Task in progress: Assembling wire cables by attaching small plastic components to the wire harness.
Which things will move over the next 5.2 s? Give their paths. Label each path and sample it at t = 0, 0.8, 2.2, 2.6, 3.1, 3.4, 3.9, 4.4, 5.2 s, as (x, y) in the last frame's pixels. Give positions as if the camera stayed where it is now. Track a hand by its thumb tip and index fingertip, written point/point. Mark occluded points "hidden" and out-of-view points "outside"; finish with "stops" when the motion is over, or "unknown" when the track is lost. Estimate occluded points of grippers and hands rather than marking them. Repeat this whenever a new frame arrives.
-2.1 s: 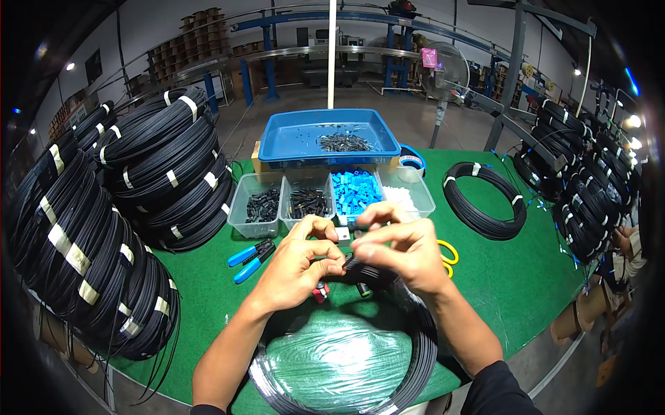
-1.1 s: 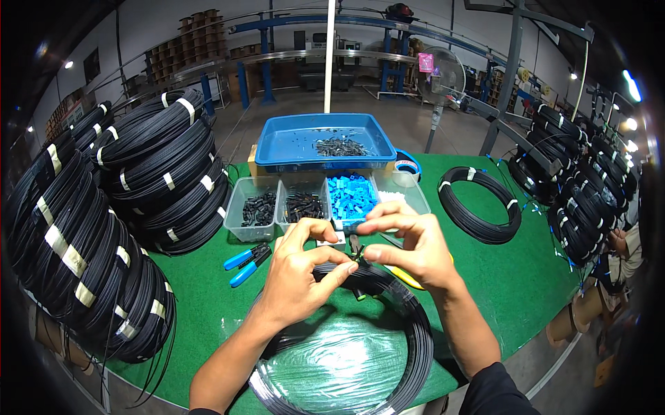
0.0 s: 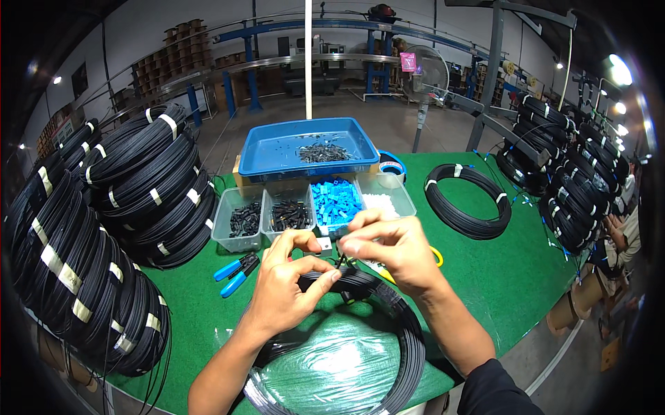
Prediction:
left hand: (335, 279)/(328, 270) (260, 230)/(259, 224) (326, 279)/(262, 188) (301, 257)/(239, 184) (268, 229)/(214, 186) (309, 252)/(253, 189) (313, 256)/(269, 195) (282, 222)/(254, 177) (274, 215)/(250, 177)
right hand: (349, 249)/(345, 238) (331, 270)/(332, 264) (346, 276)/(347, 273) (343, 263)/(347, 259) (336, 258)/(340, 253) (333, 264)/(336, 258) (331, 267)/(332, 256) (352, 264)/(341, 254) (358, 270)/(343, 271)

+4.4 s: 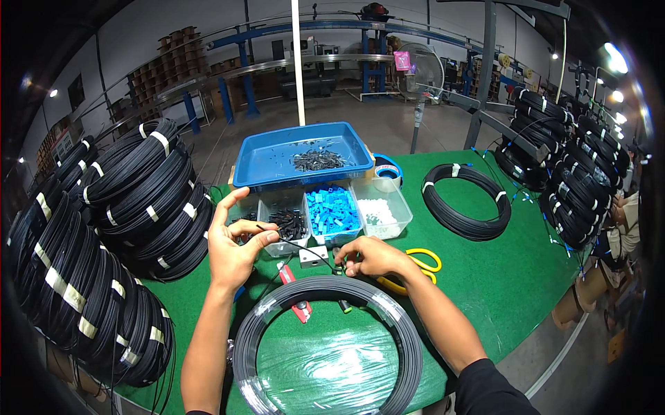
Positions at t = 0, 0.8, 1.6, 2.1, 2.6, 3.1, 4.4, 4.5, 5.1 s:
left hand: (275, 235)/(245, 191) (267, 228)/(241, 190) (269, 228)/(244, 193) (292, 246)/(260, 200) (301, 263)/(266, 209) (300, 263)/(298, 225) (285, 261)/(267, 245) (286, 260)/(268, 245) (291, 261)/(282, 254)
right hand: (349, 271)/(338, 262) (355, 277)/(340, 278) (341, 272)/(338, 271) (332, 242)/(326, 241) (334, 248)/(332, 246) (339, 255)/(336, 250) (342, 249)/(341, 244) (342, 249)/(340, 245) (336, 254)/(336, 249)

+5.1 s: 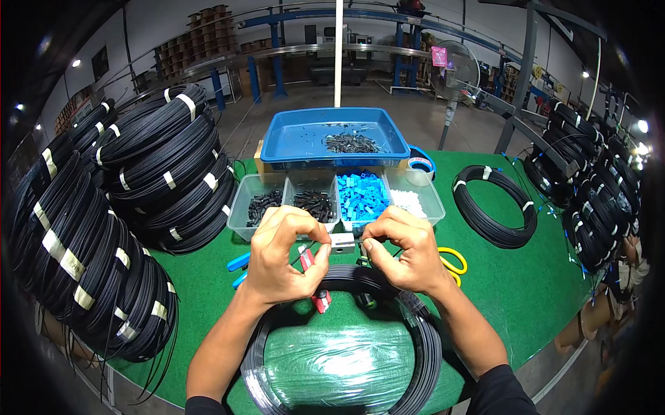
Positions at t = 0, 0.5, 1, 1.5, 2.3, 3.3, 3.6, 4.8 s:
left hand: (320, 245)/(313, 237) (318, 250)/(309, 225) (315, 248)/(312, 230) (319, 245)/(315, 219) (324, 250)/(324, 233) (304, 247)/(294, 210) (320, 244)/(306, 203) (320, 242)/(320, 231)
right hand: (370, 244)/(370, 237) (373, 237)/(374, 235) (371, 244)/(371, 243) (370, 243)/(370, 243) (369, 246)/(368, 255) (371, 241)/(371, 245) (368, 239)/(366, 232) (370, 235)/(370, 229)

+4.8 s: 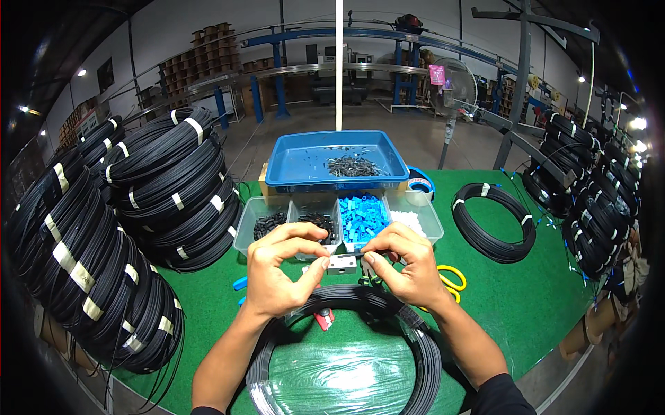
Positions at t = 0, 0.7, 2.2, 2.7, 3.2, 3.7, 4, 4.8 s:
left hand: (323, 264)/(323, 253) (316, 259)/(316, 249) (326, 270)/(327, 249) (320, 270)/(320, 252) (320, 270)/(321, 250) (314, 259)/(314, 242) (327, 266)/(328, 248) (312, 259)/(312, 247)
right hand: (370, 256)/(369, 250) (373, 253)/(373, 249) (367, 261)/(367, 263) (371, 259)/(371, 265) (372, 257)/(372, 261) (375, 252)/(375, 250) stops

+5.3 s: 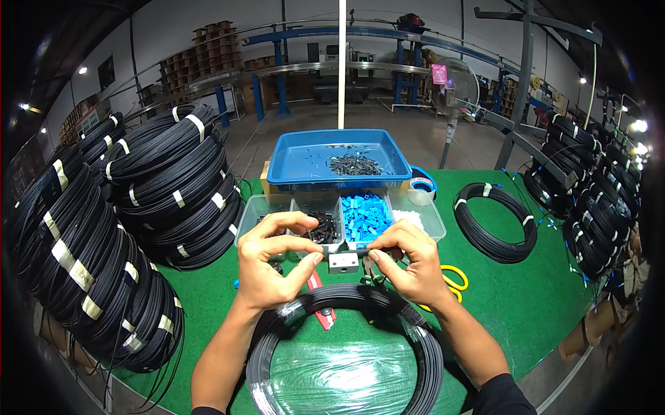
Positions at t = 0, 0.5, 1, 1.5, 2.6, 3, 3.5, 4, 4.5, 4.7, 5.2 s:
left hand: (319, 260)/(320, 248) (309, 254)/(309, 242) (336, 268)/(326, 220) (330, 268)/(323, 220) (323, 258)/(315, 217) (313, 253)/(304, 214) (316, 254)/(305, 214) (312, 254)/(305, 218) (320, 257)/(314, 225) (330, 264)/(323, 226) (328, 266)/(320, 222)
right hand: (374, 256)/(374, 249) (376, 252)/(377, 249) (369, 261)/(370, 265) (373, 259)/(371, 261) (372, 256)/(373, 251) (375, 255)/(374, 250) (374, 255)/(375, 250) (373, 255)/(373, 252) (373, 257)/(372, 258) (373, 258)/(372, 263) (373, 260)/(373, 268)

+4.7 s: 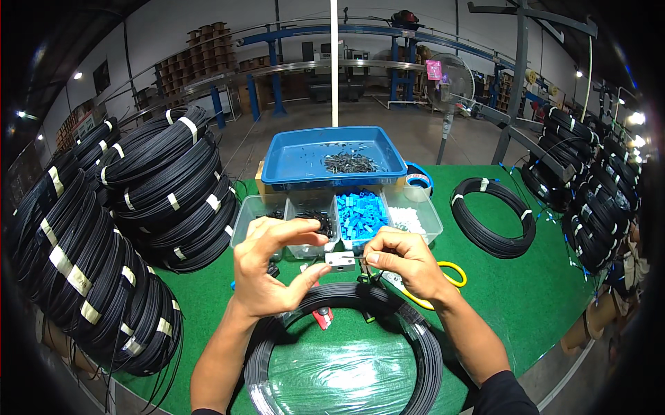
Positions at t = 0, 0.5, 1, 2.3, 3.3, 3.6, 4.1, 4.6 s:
black cable coil with clear wrap: (344, 358) (343, 358) (342, 358) (343, 359) (340, 364) (335, 362) (332, 349) (330, 346)
left hand: (323, 263)/(314, 225) (321, 265)/(312, 222) (325, 268)/(317, 223) (320, 262)/(319, 225) (273, 232)/(272, 212) (267, 238)/(269, 225) (256, 237)/(262, 238) (261, 227)/(274, 222)
right hand: (368, 257)/(366, 261) (368, 258)/(368, 266) (369, 258)/(368, 265) (372, 257)/(370, 265) (370, 248)/(373, 244) (350, 240)/(353, 236) (315, 233)/(316, 226) (313, 226)/(317, 223)

